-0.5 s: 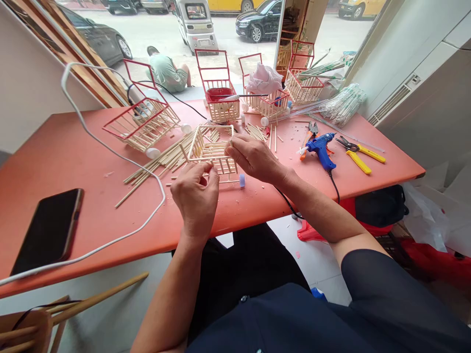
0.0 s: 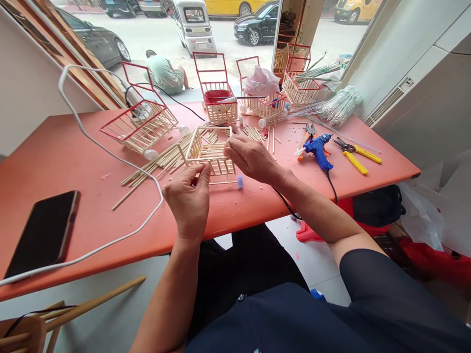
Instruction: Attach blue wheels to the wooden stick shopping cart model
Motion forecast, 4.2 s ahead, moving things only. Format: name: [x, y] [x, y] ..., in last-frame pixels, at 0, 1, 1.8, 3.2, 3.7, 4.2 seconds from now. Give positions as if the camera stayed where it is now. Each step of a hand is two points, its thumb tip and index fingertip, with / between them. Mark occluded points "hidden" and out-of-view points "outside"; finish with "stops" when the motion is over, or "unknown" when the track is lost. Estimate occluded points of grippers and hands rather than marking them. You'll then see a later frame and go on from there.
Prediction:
left hand: [208, 165]/[211, 166] [215, 163]/[216, 169] [216, 161]/[216, 172] [219, 160]/[213, 163] stops

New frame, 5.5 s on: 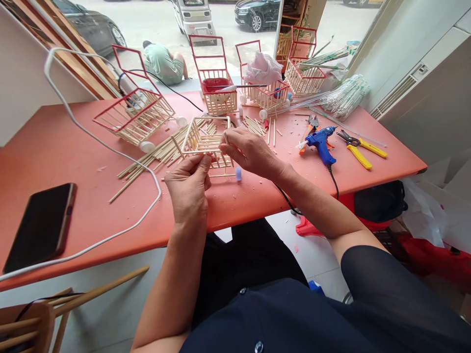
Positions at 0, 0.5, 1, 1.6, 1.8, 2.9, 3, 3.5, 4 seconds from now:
left hand: [218, 152]/[211, 157] [218, 152]/[213, 158] [214, 164]/[213, 162] [214, 164]/[214, 165] [212, 161]/[214, 161] [211, 159]/[216, 169] [210, 159]/[217, 167] [136, 118]/[137, 120] [202, 111]/[198, 110]
right hand: [216, 143]/[225, 151] [215, 144]/[225, 152] [216, 143]/[225, 151] [216, 144]/[225, 152] [216, 144]/[225, 152] [216, 145]/[226, 152] [217, 143]/[228, 152] [226, 146]/[242, 156] [260, 95]/[250, 114]

